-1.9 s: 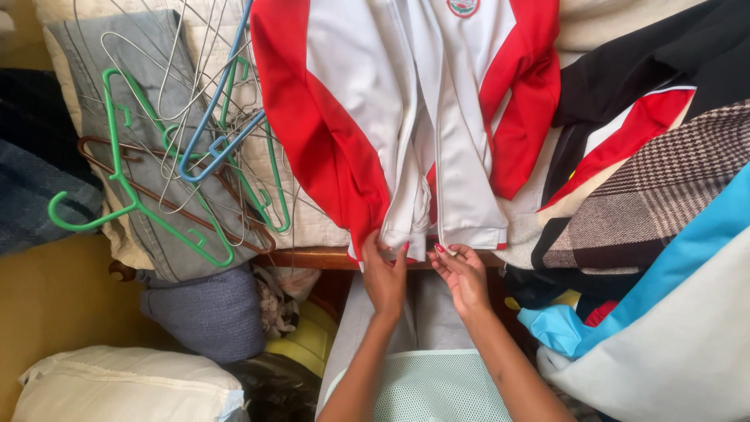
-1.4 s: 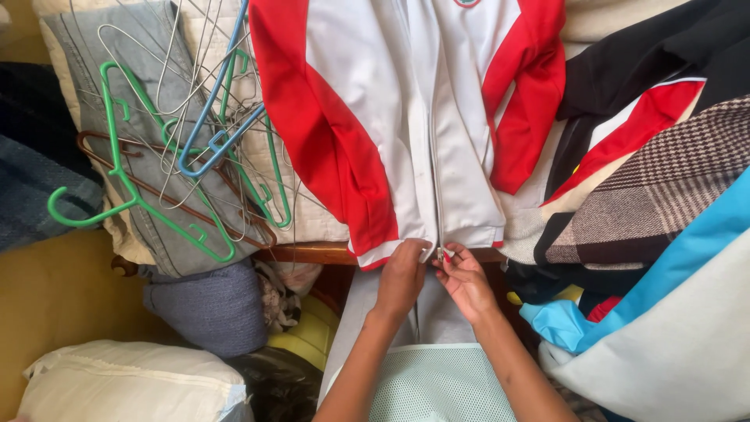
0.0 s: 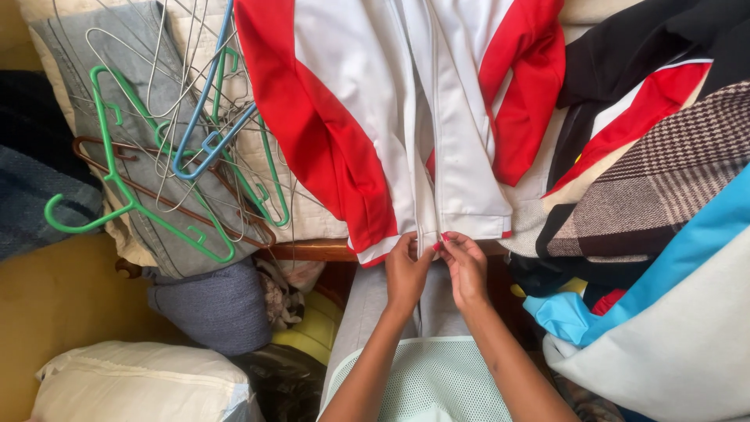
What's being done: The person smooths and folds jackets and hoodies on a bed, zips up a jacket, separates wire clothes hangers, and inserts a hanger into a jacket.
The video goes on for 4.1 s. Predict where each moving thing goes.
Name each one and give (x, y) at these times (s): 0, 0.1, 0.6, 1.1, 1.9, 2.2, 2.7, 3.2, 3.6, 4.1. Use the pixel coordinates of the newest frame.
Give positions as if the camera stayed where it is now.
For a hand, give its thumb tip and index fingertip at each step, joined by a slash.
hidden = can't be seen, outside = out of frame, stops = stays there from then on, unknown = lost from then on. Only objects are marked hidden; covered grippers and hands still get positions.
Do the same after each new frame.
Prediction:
left hand: (433, 246)/(426, 236) (435, 247)/(427, 236) (435, 233)/(425, 239) (434, 228)/(426, 241) (436, 234)/(423, 240) (430, 232)/(417, 239) (431, 232)/(419, 238) (431, 233)/(419, 237) (426, 250)/(427, 257) (422, 246)/(427, 236)
right hand: (449, 242)/(449, 235) (446, 243)/(448, 235) (443, 252)/(451, 234) (440, 251)/(453, 244) (438, 256)/(435, 260) (438, 259)/(433, 259) (437, 250)/(428, 256) (435, 254)/(428, 257) (439, 257)/(433, 260) (442, 259)/(437, 262)

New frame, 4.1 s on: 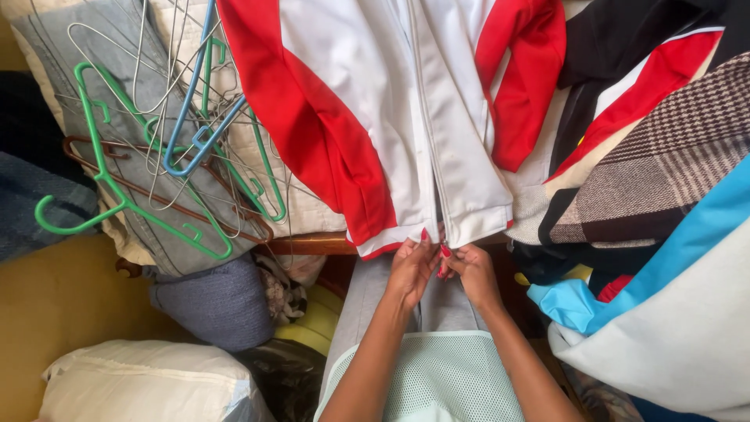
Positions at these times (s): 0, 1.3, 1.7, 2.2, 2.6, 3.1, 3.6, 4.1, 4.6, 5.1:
red and white zip-up jacket on a hanger: (401, 87) (401, 88) (399, 89) (399, 89) (400, 89) (402, 87) (401, 88) (397, 91) (404, 94) (394, 56)
left hand: (425, 241)/(430, 231) (430, 243)/(435, 248) (429, 244)/(434, 250) (428, 242)/(433, 244) (433, 246)/(440, 248) (433, 250)/(438, 258) (431, 243)/(442, 249) (433, 247)/(442, 248) (438, 261)/(449, 263) (421, 172)/(414, 171)
right hand: (446, 254)/(440, 257) (442, 256)/(436, 256) (441, 254)/(434, 256) (441, 256)/(435, 257) (443, 254)/(437, 255) (443, 250)/(440, 259) (441, 254)/(437, 262) (449, 251)/(445, 265) (440, 162)/(432, 169) (414, 147)/(413, 163)

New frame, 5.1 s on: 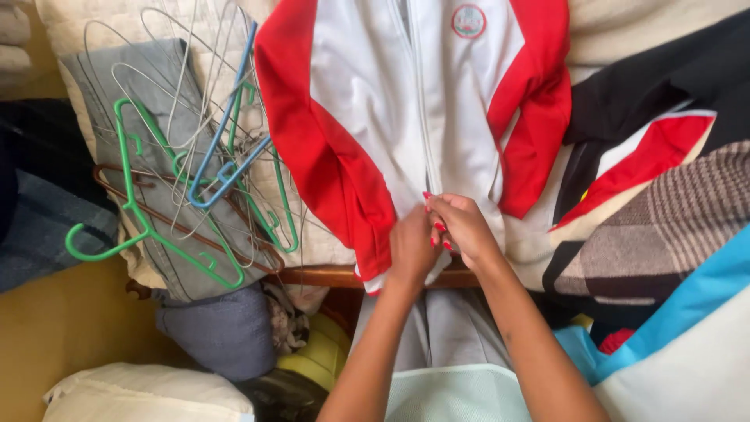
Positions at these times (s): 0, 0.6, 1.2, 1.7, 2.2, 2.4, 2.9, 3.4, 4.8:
red and white zip-up jacket on a hanger: (416, 117) (410, 104) (412, 99) (410, 93) (412, 149) (413, 140) (420, 112) (485, 227) hidden
left hand: (435, 222)/(428, 220) (432, 237)/(425, 244) (376, 128)/(363, 121) (291, 14)/(291, 5) (315, 64)/(313, 59) (312, 46)/(306, 39) outside outside unknown
right hand: (430, 200)/(428, 214) outside outside outside (513, 62)/(520, 56) (516, 38)/(524, 34) outside outside unknown

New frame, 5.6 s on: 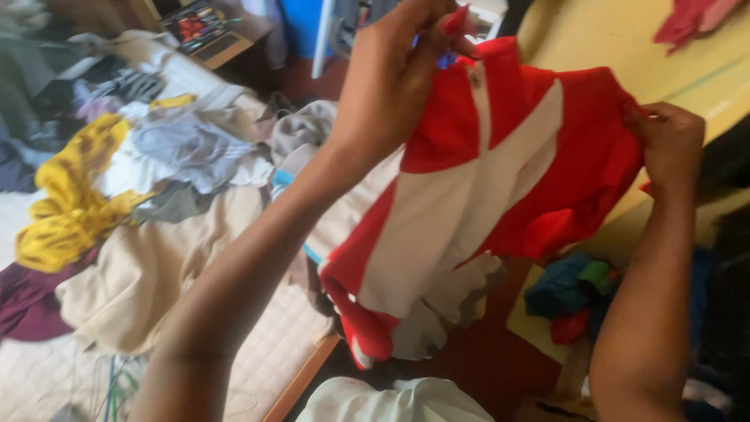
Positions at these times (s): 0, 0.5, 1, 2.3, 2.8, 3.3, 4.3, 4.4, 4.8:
red and white zip-up jacket on a hanger: (469, 193) (467, 214) (407, 263) (402, 260) (403, 251) (408, 251) (421, 231) stops
left hand: (444, 19)/(460, 17) (397, 77)/(408, 83) (337, 156)/(342, 159) (322, 133)/(330, 133) (304, 147)/(310, 146) (302, 146)/(308, 148) (352, 274)/(352, 244) (332, 280)/(331, 251) (262, 332)/(241, 315)
right hand: (630, 116)/(631, 119) (596, 116)/(595, 116) (377, 212)/(397, 179) (470, 205)/(473, 193) (461, 170)/(474, 150) (539, 252)/(541, 253) (361, 281)/(367, 254) (345, 287)/(344, 259) (282, 334)/(270, 305)

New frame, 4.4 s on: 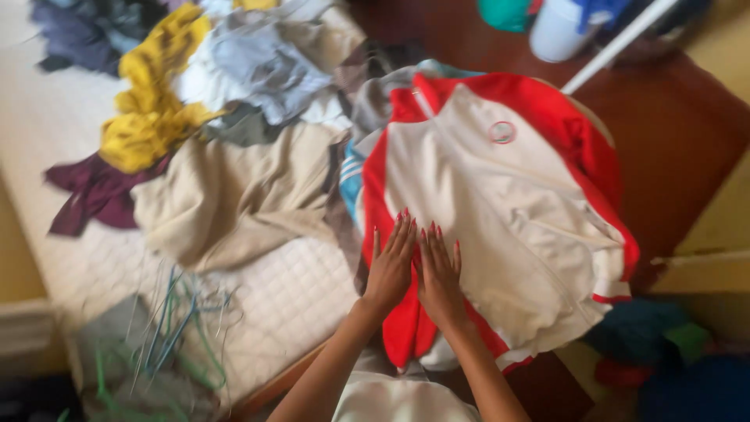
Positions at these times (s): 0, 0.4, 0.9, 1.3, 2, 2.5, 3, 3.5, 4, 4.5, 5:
light gray hooded jacket: (267, 64) (267, 64) (267, 64) (267, 64) (265, 65) (227, 58) (152, 167) (142, 276) (68, 285) (173, 273) (113, 289)
left hand: (406, 254)/(411, 222) (324, 294)/(303, 272) (285, 294)/(264, 271) (275, 255)/(257, 233) (262, 223)/(248, 208) (265, 227)/(243, 208) (249, 273)/(250, 263) (171, 298)/(195, 299) (186, 290)/(212, 295) (223, 311)/(240, 299) (258, 322)/(250, 296)
right hand: (420, 264)/(424, 233) (343, 300)/(335, 267) (299, 304)/(286, 272) (288, 263)/(278, 233) (295, 143)/(296, 125) (283, 179)/(290, 176) (245, 255)/(238, 242) (307, 296)/(298, 293) (247, 334)/(223, 268) (260, 268)/(263, 262) (235, 244)/(236, 244)

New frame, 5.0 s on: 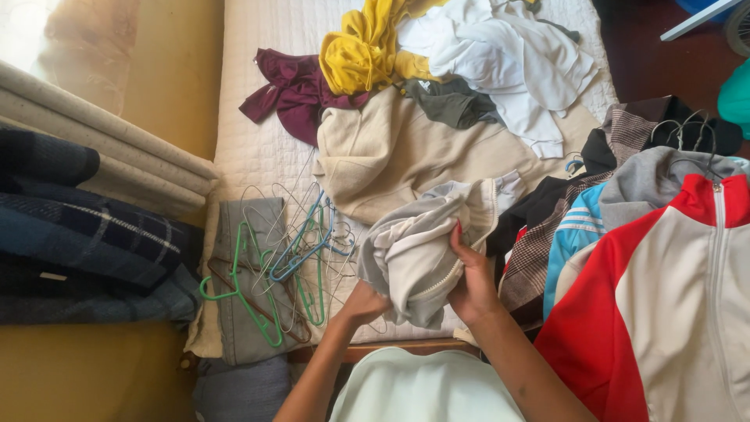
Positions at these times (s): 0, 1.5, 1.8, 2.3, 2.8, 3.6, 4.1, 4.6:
light gray hooded jacket: (424, 249) (391, 189) (384, 193) (378, 195) (390, 210) (406, 192) (404, 198) (412, 227)
left hand: (403, 293)/(398, 261) (350, 248)/(332, 231) (371, 324)/(369, 286) (349, 303)/(356, 294) (343, 258)/(331, 240) (403, 244)/(396, 241) (390, 278)/(390, 270) (395, 237)/(400, 210)
right hand: (457, 231)/(436, 221) (446, 260)/(455, 233) (424, 325)/(423, 288) (440, 305)/(443, 306) (439, 305)/(441, 303) (403, 242)/(401, 239) (393, 234)/(393, 236) (444, 280)/(435, 263)

